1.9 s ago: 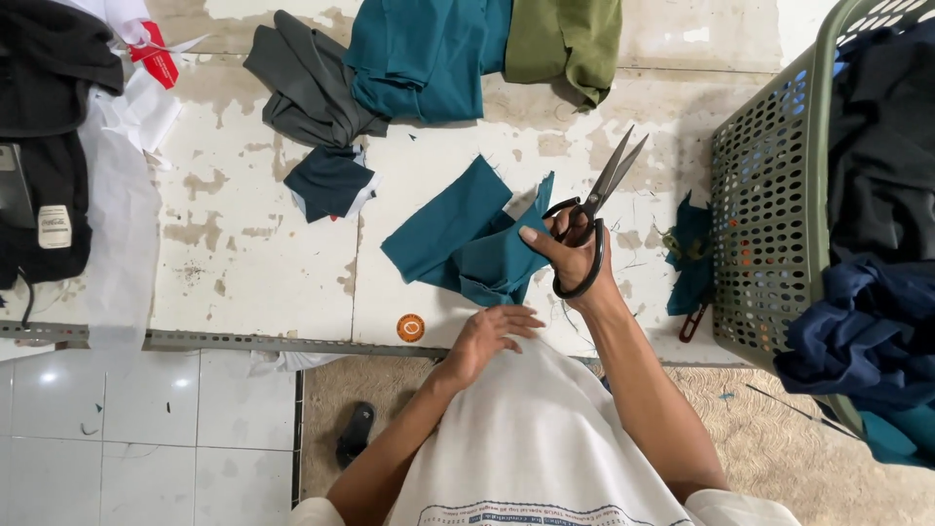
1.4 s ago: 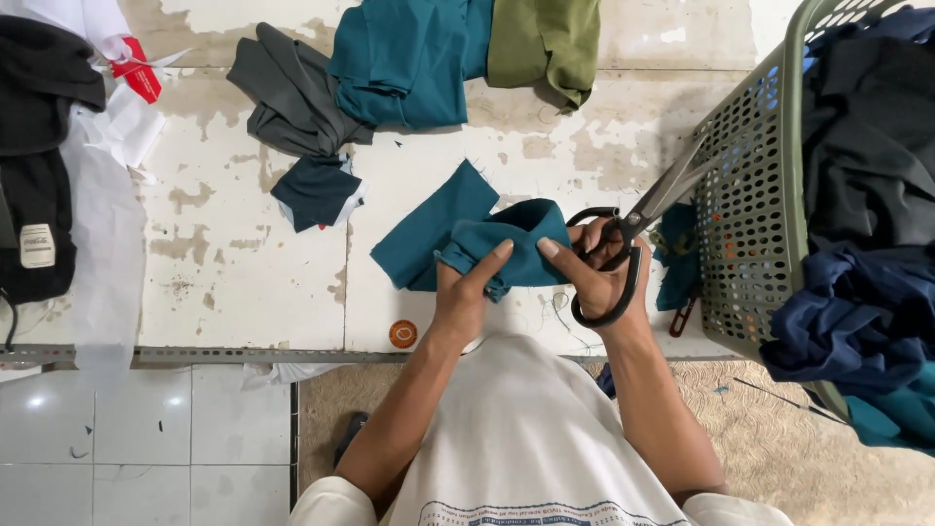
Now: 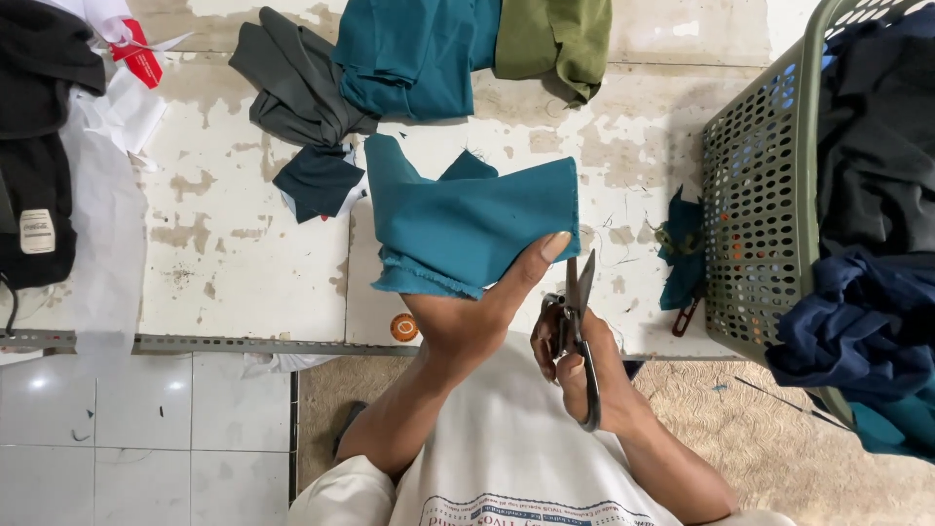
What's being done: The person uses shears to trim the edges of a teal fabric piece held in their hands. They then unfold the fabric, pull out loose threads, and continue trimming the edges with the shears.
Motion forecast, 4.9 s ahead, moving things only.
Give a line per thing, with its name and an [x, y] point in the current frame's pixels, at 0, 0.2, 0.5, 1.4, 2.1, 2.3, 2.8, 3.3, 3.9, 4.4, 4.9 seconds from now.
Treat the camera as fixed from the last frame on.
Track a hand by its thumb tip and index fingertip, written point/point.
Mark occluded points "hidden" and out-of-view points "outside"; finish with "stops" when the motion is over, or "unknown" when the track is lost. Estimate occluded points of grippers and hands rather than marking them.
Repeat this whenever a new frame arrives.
left hand: [430, 251]/[501, 219] [560, 246]/[512, 219] [563, 239]/[505, 209] [565, 240]/[521, 219] [566, 236]/[516, 214] [568, 238]/[511, 211] [570, 240]/[519, 212] [573, 243]/[524, 221] [573, 239]/[539, 222] stops
right hand: [572, 358]/[540, 337] [577, 361]/[544, 355] [570, 357]/[549, 351] [567, 353]/[564, 355] [564, 351]/[563, 356] [564, 353]/[564, 359] [563, 352]/[568, 363] [593, 365]/[554, 350] [582, 354]/[555, 342] [579, 352]/[554, 344] [580, 345]/[557, 347]

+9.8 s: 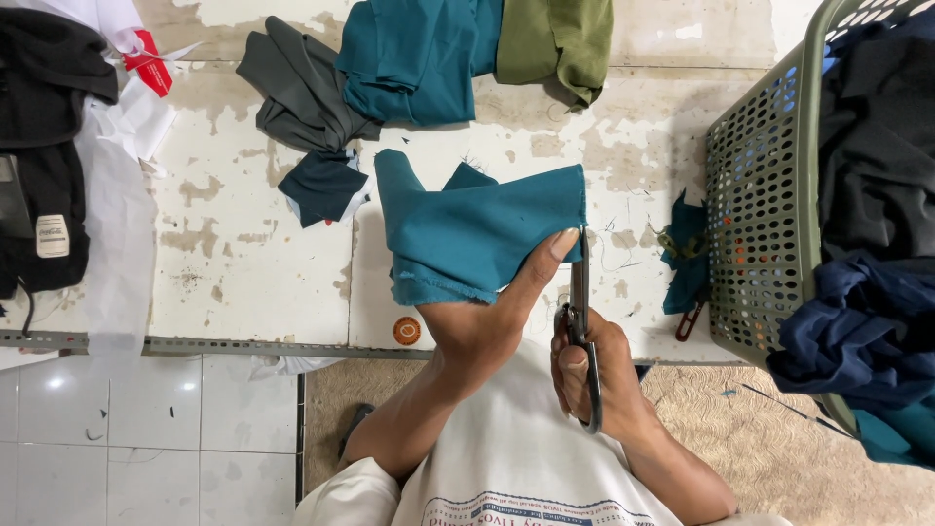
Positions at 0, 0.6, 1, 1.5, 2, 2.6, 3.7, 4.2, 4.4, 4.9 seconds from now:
black-handled shears: [579, 319] [582, 321] [585, 315] [592, 310] [600, 308] stops
teal fabric piece: [478, 231] [481, 234] [486, 236] [498, 244] [507, 249] stops
left hand: [569, 241]/[533, 219] [577, 243]/[541, 225] [573, 249]/[525, 220] [583, 262]/[540, 231] [597, 274]/[545, 232] [601, 272]/[551, 237] [592, 275]/[549, 259] [597, 282]/[552, 248] [600, 280]/[547, 237] [597, 281]/[541, 231]
right hand: [575, 356]/[563, 355] [590, 366]/[557, 350] [586, 355]/[564, 343] [592, 351]/[565, 340] [597, 346]/[572, 342] [593, 347]/[575, 338] [609, 365]/[555, 349] [597, 358]/[566, 339] [595, 353]/[566, 342] [595, 349]/[580, 351]

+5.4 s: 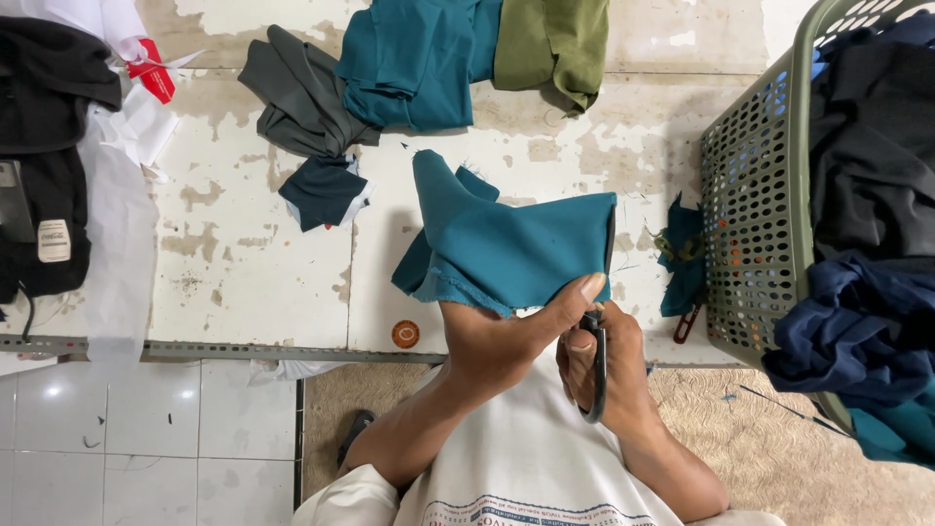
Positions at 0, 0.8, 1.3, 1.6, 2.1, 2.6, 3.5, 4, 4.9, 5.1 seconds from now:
black-handled shears: [598, 308] [596, 315] [602, 298] [641, 295] [642, 248] [648, 227] [614, 229] [628, 240] [669, 217] [658, 224]
teal fabric piece: [504, 245] [506, 246] [503, 241] [504, 242] [505, 229] [508, 272] [461, 274] [459, 267] [509, 248] [519, 247]
left hand: [593, 276]/[544, 248] [599, 275]/[546, 242] [588, 273]/[549, 261] [578, 277]/[541, 251] [512, 257]/[502, 242] [530, 298]/[487, 190] [460, 238]/[440, 282] [459, 225]/[457, 265] [508, 197]/[499, 253] [513, 187]/[508, 244]
right hand: [584, 341]/[577, 348] [576, 327]/[567, 353] [599, 352]/[550, 335] [638, 322]/[593, 312] [568, 256]/[604, 260] [565, 262]/[598, 268] [519, 261]/[562, 263] [532, 251]/[568, 260] [562, 255]/[610, 249] [562, 266]/[613, 258]

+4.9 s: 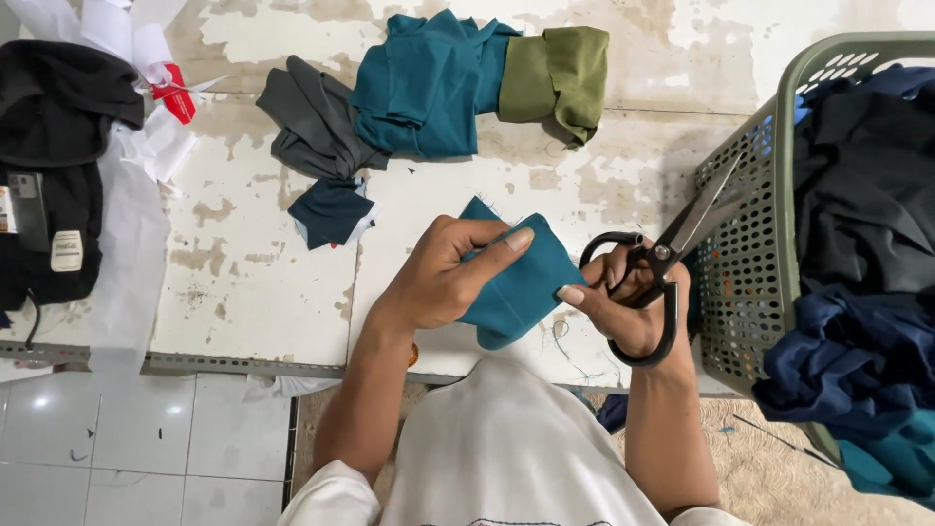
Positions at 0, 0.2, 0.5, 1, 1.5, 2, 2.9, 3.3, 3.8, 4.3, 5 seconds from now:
black-handled shears: [662, 256] [658, 265] [681, 266] [713, 257] [729, 283] [729, 272] [785, 233] [650, 236] [607, 293] [611, 316] [611, 316]
teal fabric piece: [519, 281] [530, 280] [527, 269] [547, 276] [533, 262] [515, 260] [470, 245] [458, 254] [467, 265] [476, 282] [515, 245]
left hand: [521, 235]/[511, 285] [526, 227]/[519, 277] [503, 202]/[505, 254] [521, 204]/[525, 260] [504, 191]/[514, 241] [482, 190]/[498, 233] [397, 162]/[426, 199] [426, 177]/[444, 213] [450, 205]/[467, 223] [476, 227]/[485, 245] [496, 232]/[467, 239]
right hand: [566, 289]/[610, 284] [566, 299]/[613, 292] [591, 289]/[631, 290] [600, 285]/[649, 277] [616, 264]/[653, 279] [630, 237]/[658, 262] [714, 201]/[728, 228] [607, 219]/[625, 231] [599, 307]/[616, 309] [519, 294]/[516, 248] [597, 237]/[600, 228]

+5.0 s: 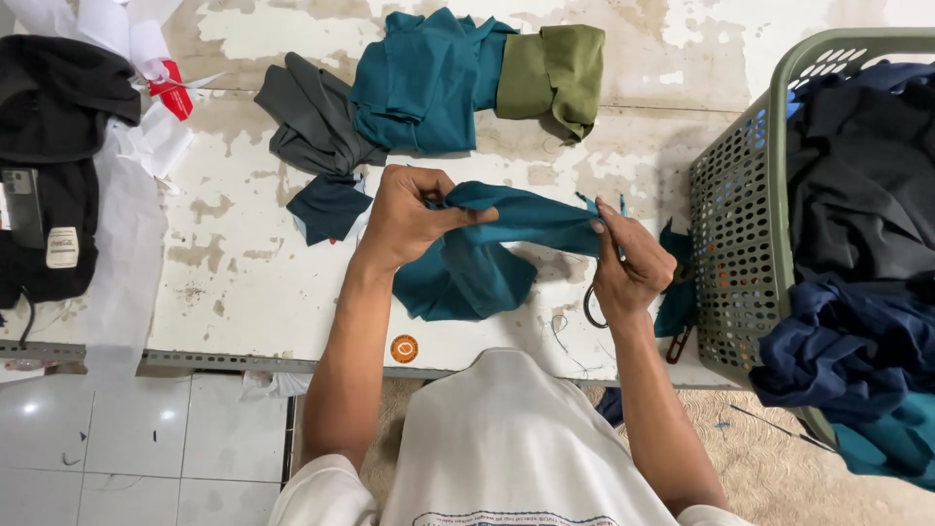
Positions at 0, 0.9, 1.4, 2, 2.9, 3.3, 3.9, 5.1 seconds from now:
teal fabric piece: [511, 226] [606, 259] [564, 272] [567, 225] [585, 228] [558, 262] [514, 212] [524, 254]
teal fabric piece: [460, 270] [373, 218] [400, 228] [408, 209] [396, 211] stops
left hand: [491, 212]/[462, 220] [248, 169]/[259, 192] [483, 278]/[475, 256] [337, 239]/[335, 240] [498, 239]/[480, 233] [516, 199]/[500, 192] [500, 254]/[493, 264] [530, 223]/[524, 248]
right hand: [594, 218]/[598, 208] [751, 208]/[746, 215] [526, 277]/[559, 262] [644, 221]/[641, 230] [615, 215]/[618, 231] [601, 261]/[611, 266] [553, 226]/[554, 192] [554, 278]/[560, 282]

